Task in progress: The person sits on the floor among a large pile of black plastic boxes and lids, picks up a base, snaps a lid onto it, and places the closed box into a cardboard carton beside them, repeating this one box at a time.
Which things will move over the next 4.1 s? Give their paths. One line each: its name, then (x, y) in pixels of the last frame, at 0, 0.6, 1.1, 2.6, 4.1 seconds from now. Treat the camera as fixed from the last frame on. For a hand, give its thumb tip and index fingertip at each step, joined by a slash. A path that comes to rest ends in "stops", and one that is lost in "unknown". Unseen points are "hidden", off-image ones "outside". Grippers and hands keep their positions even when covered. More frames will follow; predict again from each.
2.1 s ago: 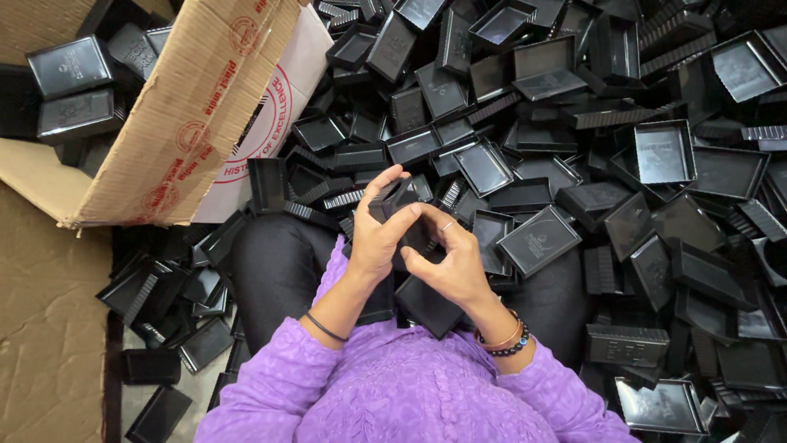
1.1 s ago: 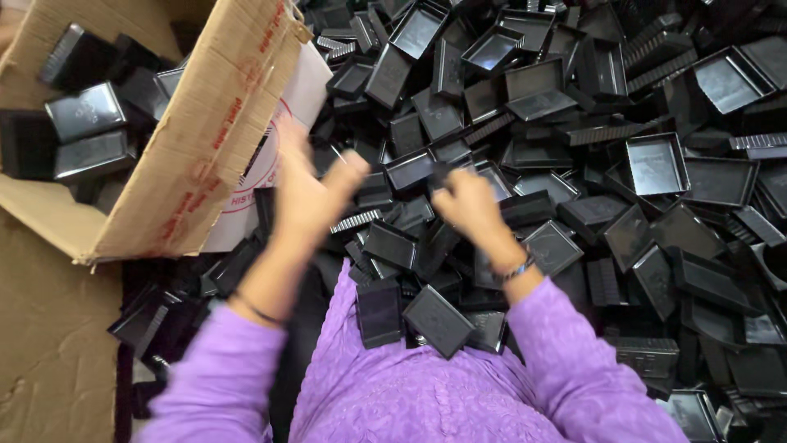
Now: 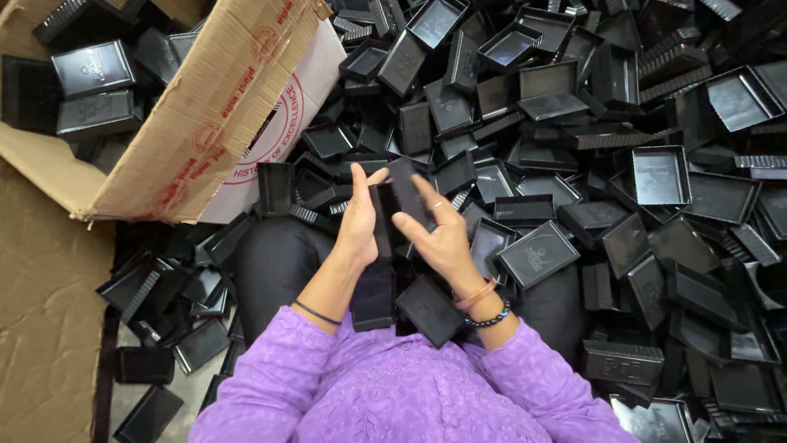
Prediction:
black plastic lid: (409, 193) (389, 220) hidden hidden hidden
black plastic lid: (525, 209) (525, 209) (524, 208) (426, 217) hidden
left hand: (358, 170)/(397, 173) (350, 178)/(377, 194) (261, 87)/(202, 54) (371, 185)/(406, 179) (404, 197)/(404, 176)
right hand: (397, 218)/(415, 176) (394, 253)/(406, 225) (499, 226)/(497, 218) (416, 237)/(433, 201) (457, 193)/(461, 191)

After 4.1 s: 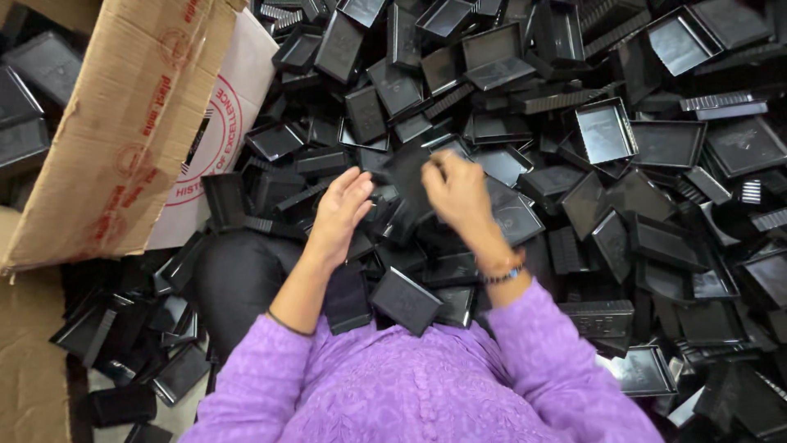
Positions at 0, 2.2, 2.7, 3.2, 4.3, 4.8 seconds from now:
black plastic box base: hidden hidden (312, 185) (349, 223) (362, 224) (352, 229)
black plastic lid: hidden hidden hidden (469, 186) (388, 220) (358, 226)
left hand: (367, 189)/(364, 166) (94, 31)/outside (300, 160)/(283, 132) (333, 177)/(349, 178) (322, 189)/(366, 172) (364, 224)/(347, 179)
right hand: (421, 175)/(425, 172) (444, 159)/(448, 148) (438, 227)/(465, 195) (454, 191)/(469, 159) (381, 246)/(395, 199) (371, 249)/(375, 211)

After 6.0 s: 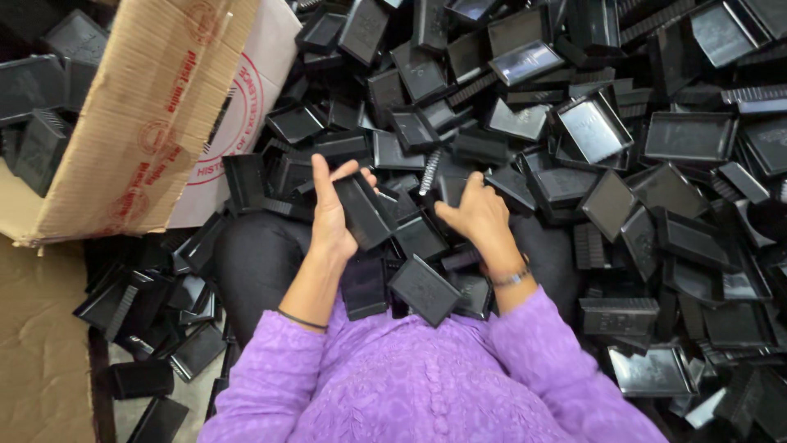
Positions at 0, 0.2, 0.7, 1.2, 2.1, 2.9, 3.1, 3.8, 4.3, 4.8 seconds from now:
black plastic lid: (456, 185) (408, 197) (370, 200) hidden hidden hidden hidden hidden hidden hidden
black plastic box base: hidden hidden hidden (386, 195) (200, 207) (306, 141) (302, 116) hidden hidden hidden
left hand: (311, 161)/(353, 161) (305, 164)/(360, 159) (374, 203)/(356, 155) outside (154, 182)/(145, 163) (297, 91)/(292, 80) (308, 81)/(300, 65) (435, 12)/outside (395, 70)/(406, 45) outside
right hand: (435, 205)/(471, 178) (402, 222)/(417, 186) (382, 237)/(390, 193) (450, 207)/(448, 191) (380, 218)/(367, 192) (325, 82)/(303, 17) (361, 105)/(335, 74) outside (499, 129)/(479, 105) outside

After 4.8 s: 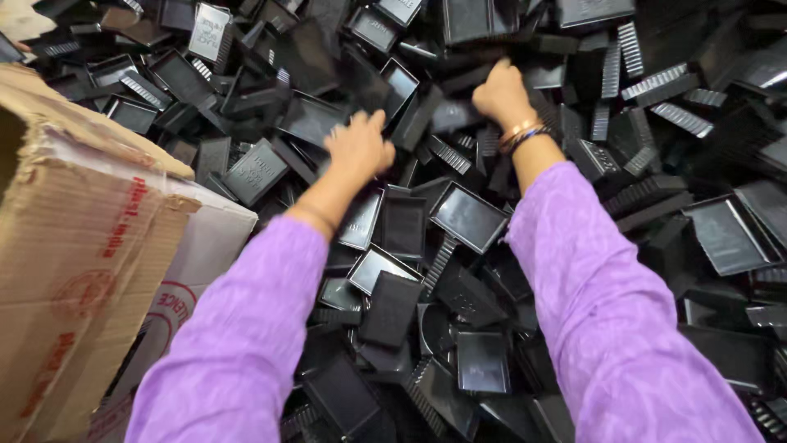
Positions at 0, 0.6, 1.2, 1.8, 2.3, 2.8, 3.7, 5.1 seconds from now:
black plastic box base: hidden hidden hidden hidden (373, 294) (341, 393) outside hidden
black plastic lid: hidden hidden hidden hidden (418, 275) (421, 323) outside hidden
left hand: (390, 147)/(383, 113) (380, 113)/(376, 74) (392, 93)/(391, 76) (374, 236)/(398, 173) (372, 287)/(382, 264) (323, 324)/(324, 297) outside/(338, 403) (243, 438)/(216, 398)
right hand: (474, 66)/(494, 49) (482, 81)/(480, 88) (450, 81)/(449, 71) (434, 205)/(423, 191) (450, 289)/(419, 262) (459, 357)/(438, 322) outside (411, 425)/(427, 404)

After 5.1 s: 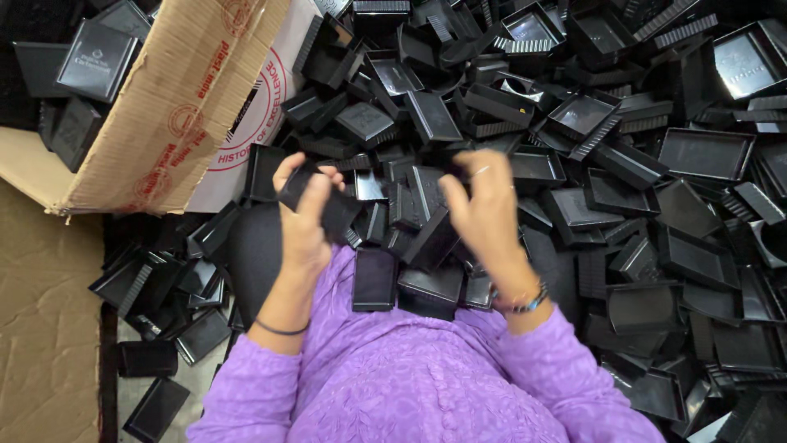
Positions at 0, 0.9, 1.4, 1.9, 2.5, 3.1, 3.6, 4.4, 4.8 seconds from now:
black plastic box base: (320, 201) (385, 217) (392, 224) (374, 229) hidden hidden hidden hidden hidden
black plastic lid: hidden (397, 214) (405, 221) (383, 227) hidden hidden hidden hidden hidden
black plastic box base: hidden hidden hidden hidden hidden hidden (389, 223) (392, 219) (371, 218)
black plastic lid: hidden hidden hidden hidden hidden (471, 265) (407, 215) (401, 217) (375, 214)
left hand: (323, 181)/(303, 158) (344, 174)/(382, 160) (349, 183)/(393, 174) (321, 172)/(366, 177) (288, 78)/(243, 37) (421, 247)/(423, 202) (363, 188)/(386, 173) (379, 214)/(384, 185) (389, 225)/(370, 179)
right hand: (445, 183)/(459, 168) (390, 232)/(396, 195) (401, 245)/(406, 211) (382, 274)/(397, 214) (437, 231)/(425, 197) (495, 275)/(476, 235) (413, 235)/(434, 190) (390, 246)/(412, 214) (396, 240)/(397, 213)

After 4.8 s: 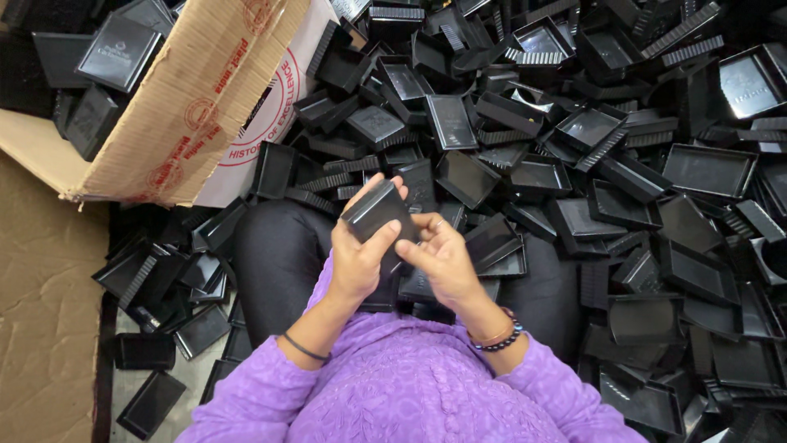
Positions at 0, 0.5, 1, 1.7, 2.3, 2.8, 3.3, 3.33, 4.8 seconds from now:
black plastic lid: hidden hidden (420, 207) (396, 201) (378, 207) hidden hidden hidden hidden
black plastic box base: hidden hidden hidden hidden hidden (416, 185) (440, 206) (440, 207) (375, 224)
black plastic lid with logo: (467, 178) (467, 178) (467, 178) (467, 178) (467, 178) (463, 165) (495, 213) (492, 214) (380, 220)
left hand: (394, 226)/(378, 180) (265, 57)/(201, 3) (376, 177)/(400, 170) (330, 160)/(378, 153) (388, 207)/(374, 166) (297, 42)/(242, 7) (430, 183)/(432, 157) (430, 189)/(432, 159) (388, 217)/(388, 199)
right hand: (400, 242)/(403, 215) (387, 129)/(379, 115) (414, 172)/(435, 150) (388, 234)/(399, 189) (396, 229)/(401, 196) (454, 186)/(462, 174) (528, 205)/(534, 191) (518, 206)/(526, 194) (395, 245)/(404, 212)

